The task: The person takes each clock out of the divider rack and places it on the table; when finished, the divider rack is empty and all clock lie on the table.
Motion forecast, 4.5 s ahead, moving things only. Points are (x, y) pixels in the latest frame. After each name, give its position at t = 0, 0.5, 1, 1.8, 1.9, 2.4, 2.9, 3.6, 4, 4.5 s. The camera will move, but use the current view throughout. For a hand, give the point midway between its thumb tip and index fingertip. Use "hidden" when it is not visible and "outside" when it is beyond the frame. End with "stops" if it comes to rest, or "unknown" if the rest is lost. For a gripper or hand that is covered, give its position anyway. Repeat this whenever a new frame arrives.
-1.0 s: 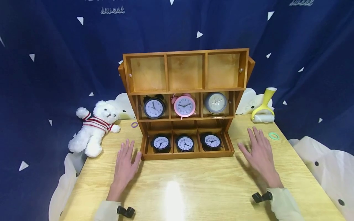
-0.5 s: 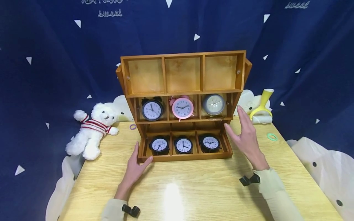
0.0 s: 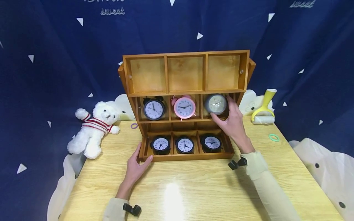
round gray-blue clock: (216, 104) (216, 104) (216, 104) (216, 104) (217, 104) (224, 106) (232, 109) (246, 117) (253, 120) (252, 121)
right hand: (220, 105) (218, 105) (217, 105) (219, 105) (219, 104) (226, 106) (235, 109) (248, 118) (255, 120) (252, 121)

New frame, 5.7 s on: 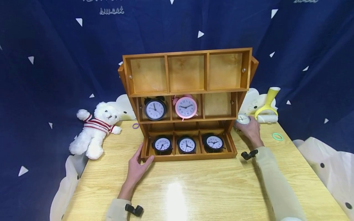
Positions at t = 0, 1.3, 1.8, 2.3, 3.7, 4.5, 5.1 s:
right hand: (242, 120) (247, 118) (252, 118) (251, 118) (200, 113) (188, 110) (186, 109)

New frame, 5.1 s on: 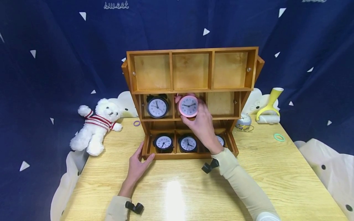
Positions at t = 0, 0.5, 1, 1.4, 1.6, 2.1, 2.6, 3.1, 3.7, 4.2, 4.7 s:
pink twin-bell alarm clock: (189, 106) (189, 106) (189, 106) (191, 107) (192, 108) (199, 114) (213, 118) (232, 121) (251, 126) (263, 129) (266, 135)
right hand: (189, 108) (189, 108) (190, 108) (191, 108) (192, 110) (201, 116) (214, 120) (234, 124) (254, 129) (265, 132) (268, 137)

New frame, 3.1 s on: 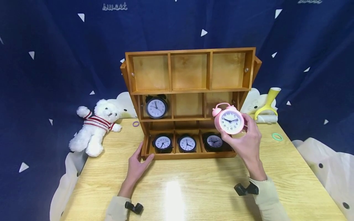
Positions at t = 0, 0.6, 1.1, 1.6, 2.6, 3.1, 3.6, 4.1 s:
pink twin-bell alarm clock: (230, 121) (249, 126) (261, 129) (264, 134) (266, 140) stops
right hand: (233, 124) (252, 128) (262, 132) (266, 136) (265, 140) (267, 140) (267, 140) (270, 139)

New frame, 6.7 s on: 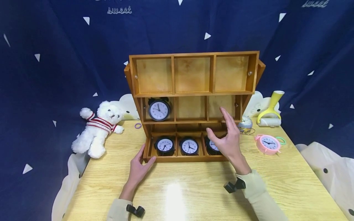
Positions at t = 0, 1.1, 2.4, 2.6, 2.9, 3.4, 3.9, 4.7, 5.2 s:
black twin-bell alarm clock: (159, 110) (159, 110) (158, 110) (158, 109) (157, 110) (162, 119) (181, 130) (224, 141) (244, 147)
right hand: (216, 119) (166, 114) (158, 111) (159, 110) (159, 111) (163, 119) (181, 130) (225, 140) (245, 147)

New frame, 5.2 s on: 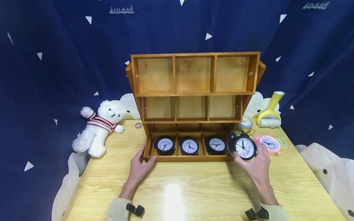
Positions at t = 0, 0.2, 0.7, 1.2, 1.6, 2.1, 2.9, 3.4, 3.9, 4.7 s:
black twin-bell alarm clock: (244, 147) (252, 150) (266, 158) (277, 166) (282, 171) stops
right hand: (245, 147) (253, 149) (267, 157) (277, 166) (284, 171) (283, 172) (274, 155) (240, 148) (232, 146) (233, 148)

